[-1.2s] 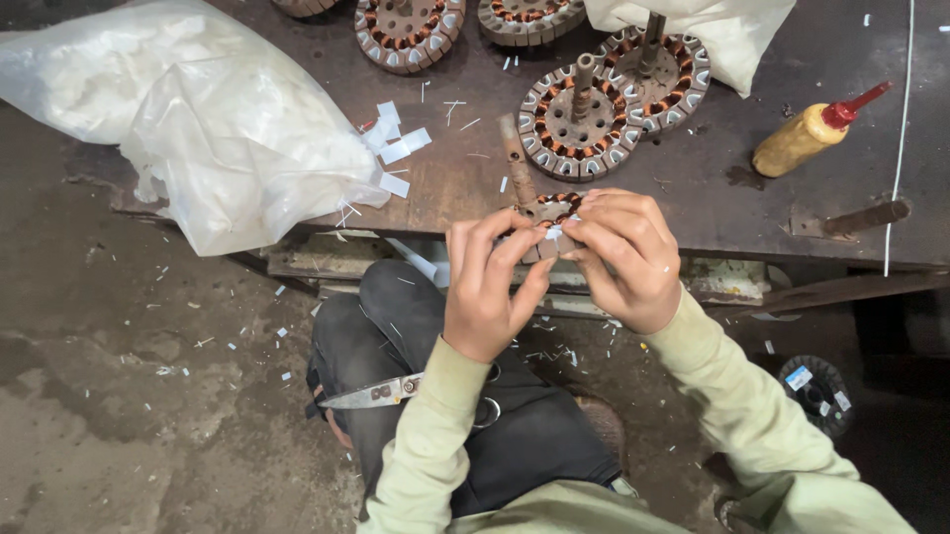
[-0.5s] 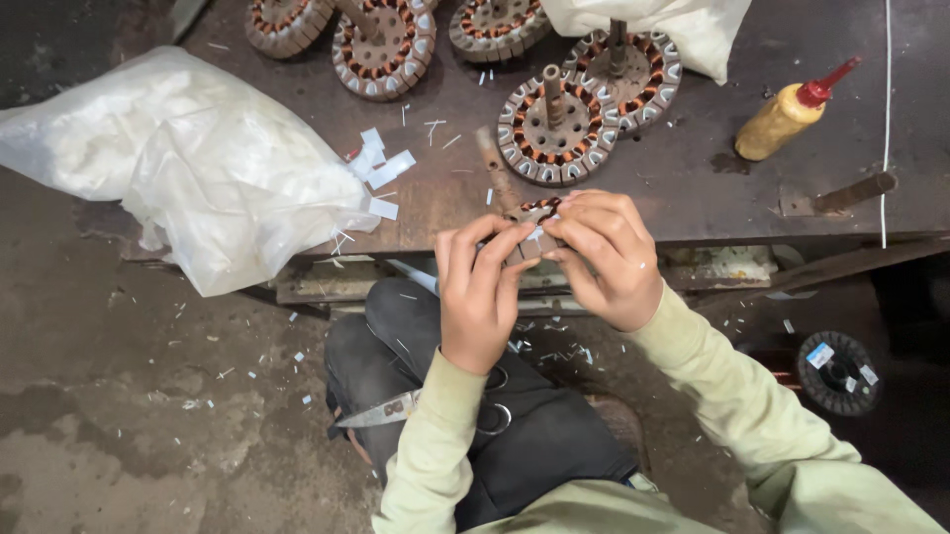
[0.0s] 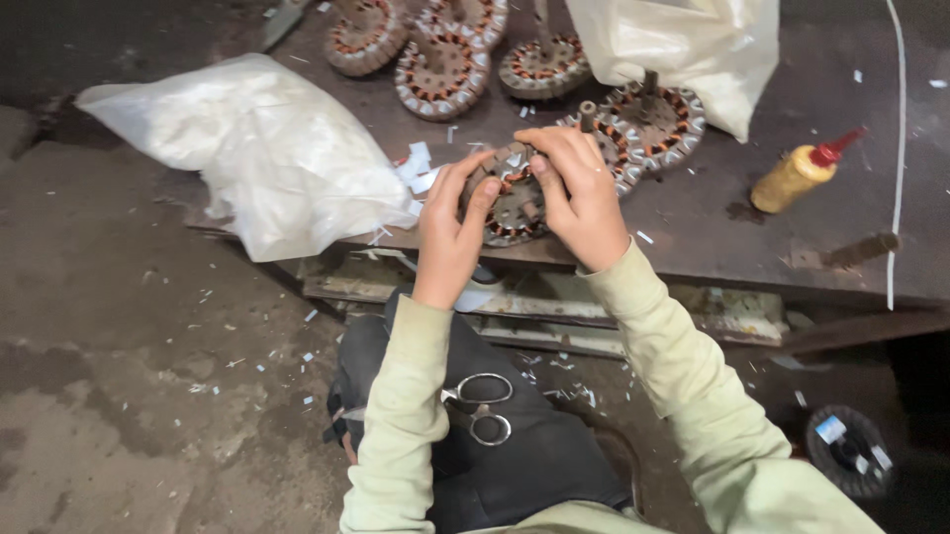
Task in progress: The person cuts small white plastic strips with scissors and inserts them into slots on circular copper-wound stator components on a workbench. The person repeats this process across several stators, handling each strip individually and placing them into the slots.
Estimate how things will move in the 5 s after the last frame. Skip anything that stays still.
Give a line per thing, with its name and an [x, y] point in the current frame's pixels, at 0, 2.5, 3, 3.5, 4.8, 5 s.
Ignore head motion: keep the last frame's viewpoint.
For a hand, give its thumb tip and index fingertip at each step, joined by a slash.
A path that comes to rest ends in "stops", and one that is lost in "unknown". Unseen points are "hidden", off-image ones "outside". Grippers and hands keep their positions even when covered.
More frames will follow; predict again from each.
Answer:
copper-wound stator with shaft: [509, 199] hidden hidden [512, 162] stops
large metal scissors: [457, 400] hidden hidden hidden [447, 421] [440, 426]
small white plastic strip: [514, 160] hidden hidden hidden [278, 311] [277, 326]

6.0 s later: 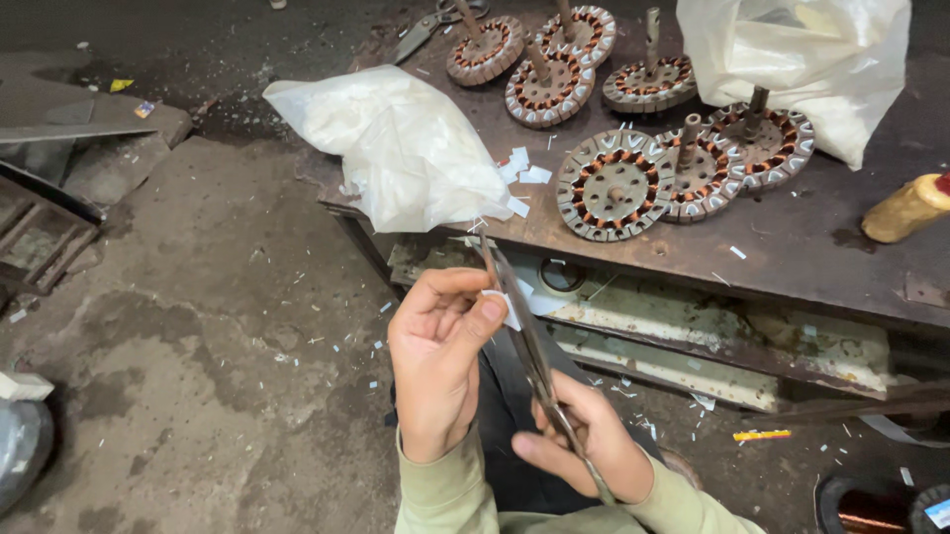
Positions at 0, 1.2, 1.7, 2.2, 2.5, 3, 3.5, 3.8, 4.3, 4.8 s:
large metal scissors: [545, 390] [562, 384] [529, 420] [539, 424] [525, 421] [532, 356] [521, 358] [521, 357] [517, 400] [534, 398]
small white plastic strip: [502, 307] [465, 320] [443, 314] [455, 331] [429, 316] [442, 307] [441, 311] [415, 301] [508, 314] [566, 299]
left hand: [498, 311]/[481, 283] [460, 325]/[442, 308] [439, 318]/[424, 298] [451, 333]/[433, 307] [417, 317]/[405, 295] [444, 314]/[426, 288] [447, 321]/[431, 296] [415, 316]/[401, 293] [498, 322]/[493, 310] [560, 317]/[553, 298]
right hand: [519, 445]/[542, 425] [558, 444]/[547, 417] [545, 492]/[544, 467] [566, 463]/[564, 469] [546, 487]/[553, 471] [527, 455]/[557, 387] [506, 419]/[558, 396] [517, 413]/[561, 397] [544, 395]/[541, 369] [587, 321]/[582, 303]

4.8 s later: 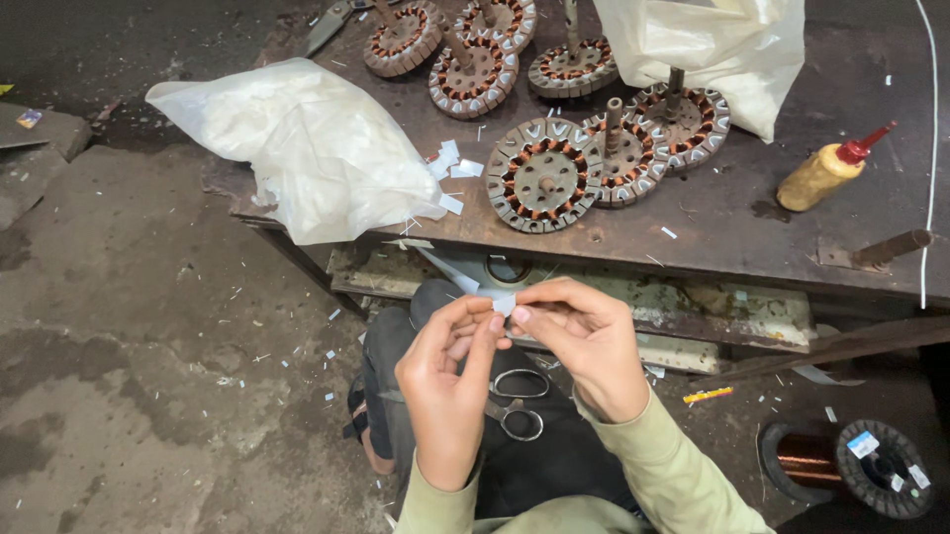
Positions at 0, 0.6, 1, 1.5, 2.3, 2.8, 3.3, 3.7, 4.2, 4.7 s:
copper-wound stator with shaft: [543, 175] [543, 175] [543, 175] [543, 175] [524, 180] [559, 171] [583, 189] [584, 199] [553, 185] [556, 168]
small white plastic strip: [502, 303] [513, 310] [527, 329] [506, 326] [514, 142] [572, 170] [577, 187] [582, 192] [557, 178] hidden
left hand: [496, 323]/[488, 303] [507, 324]/[503, 310] [523, 332]/[515, 332] [495, 322]/[477, 318] [529, 178]/[512, 141] [548, 197]/[549, 155] [572, 200]/[559, 166] [573, 218]/[566, 190] [543, 200]/[535, 172] [464, 202]/[453, 178]
right hand: [526, 322]/[519, 303] [530, 321]/[522, 303] [538, 323]/[531, 313] [507, 338]/[506, 318] [518, 150]/[522, 135] [565, 176]/[583, 156] [595, 193]/[598, 156] [592, 214]/[606, 185] [577, 188]/[584, 162] [576, 173]/[597, 123]

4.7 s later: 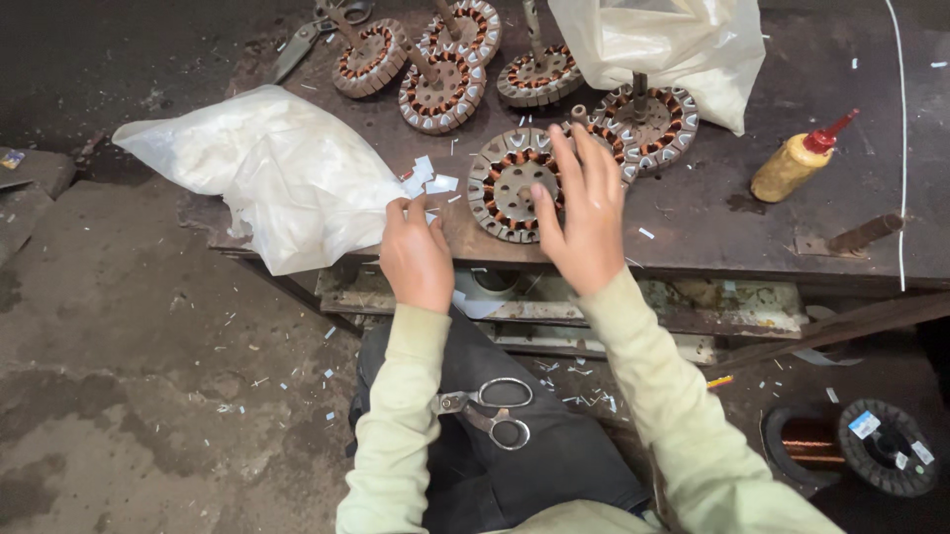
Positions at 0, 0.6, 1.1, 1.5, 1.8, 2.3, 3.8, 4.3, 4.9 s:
large metal scissors: [463, 405] [465, 405] [467, 384] [491, 383] [459, 384] [477, 392] [475, 428] [475, 439] [471, 438]
small white plastic strip: [427, 217] [465, 228] [397, 279] [396, 346] [416, 364] [419, 379] [347, 345] [341, 336] [332, 348]
left hand: [438, 223]/[425, 199] [460, 236]/[458, 229] [397, 294]/[387, 271] [386, 373]/[364, 348] [388, 399]/[372, 373] [407, 411]/[389, 395] [346, 364]/[331, 336] [326, 367]/[310, 333] [319, 373]/[298, 344]
right hand: [540, 190]/[556, 139] [523, 455]/[484, 416] [520, 393]/[517, 379] [475, 467]/[477, 394] [459, 471]/[470, 391] [470, 442]/[504, 416] [489, 494]/[490, 467] [515, 504]/[504, 471] [496, 509]/[522, 488]

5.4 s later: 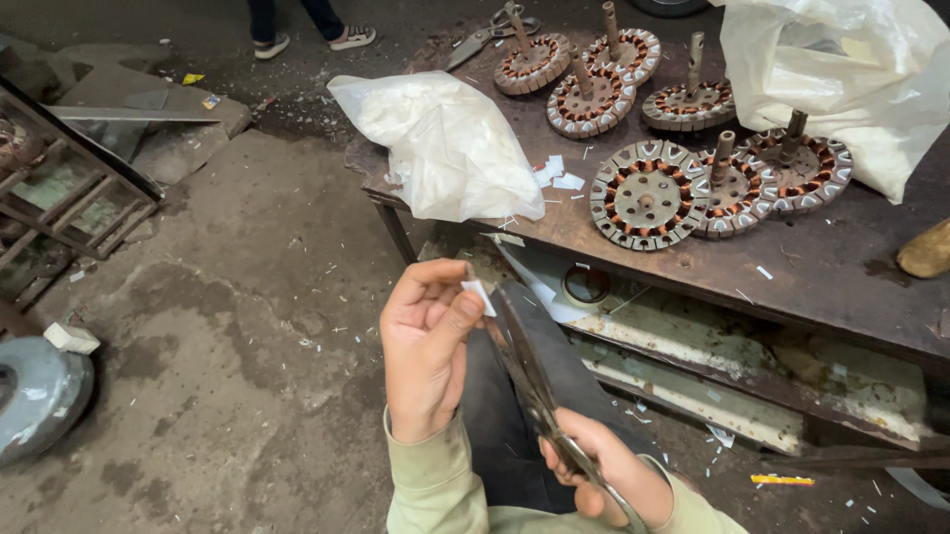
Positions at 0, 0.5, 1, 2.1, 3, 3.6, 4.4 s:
small white plastic strip: [478, 297] [499, 320] [470, 308] [468, 293] [455, 285] [442, 294] [571, 288]
left hand: [475, 300]/[462, 269] [500, 338]/[481, 303] [462, 309]/[450, 290] [480, 300]/[465, 278] [452, 292]/[442, 266] [422, 289]/[414, 276] [551, 298]/[551, 281]
right hand: [552, 450]/[551, 454] [563, 479]/[571, 454] [565, 485]/[566, 466] [586, 473]/[557, 461] [545, 478]/[544, 462] [534, 483]/[563, 471] [586, 311]/[586, 297]

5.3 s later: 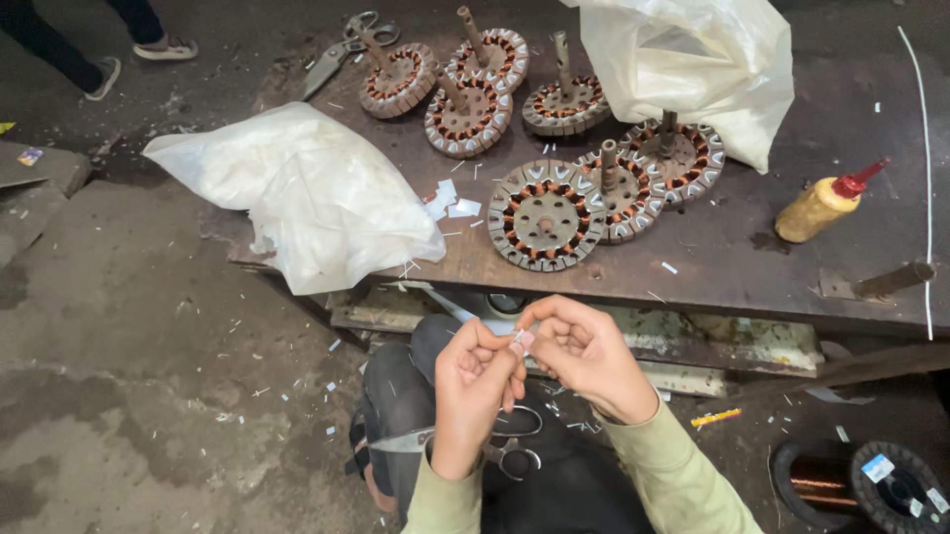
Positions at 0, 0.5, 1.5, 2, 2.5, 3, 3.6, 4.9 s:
copper-wound stator with shaft: [546, 215] [546, 215] [559, 231] [580, 229] [581, 230] [583, 225] [564, 229] [535, 211]
small white plastic strip: [521, 341] [518, 330] [574, 229] [591, 230] [602, 219] [600, 215] hidden hidden
small white plastic strip: [466, 208] [466, 208] [466, 208] [466, 208] [466, 208] [466, 208] [466, 208] [525, 217]
left hand: [518, 343]/[511, 351] [510, 321]/[492, 317] [559, 244]/[549, 218] [575, 246]/[575, 212] [577, 245]/[568, 211] [572, 244]/[568, 210] [566, 246]/[565, 209] [524, 222]/[516, 203]
right hand: [530, 344]/[523, 329] [522, 342]/[522, 319] [575, 233]/[582, 225] [594, 227]/[607, 213] [607, 237]/[614, 226] [598, 244]/[603, 220] [595, 246]/[596, 232] [547, 222]/[542, 211]

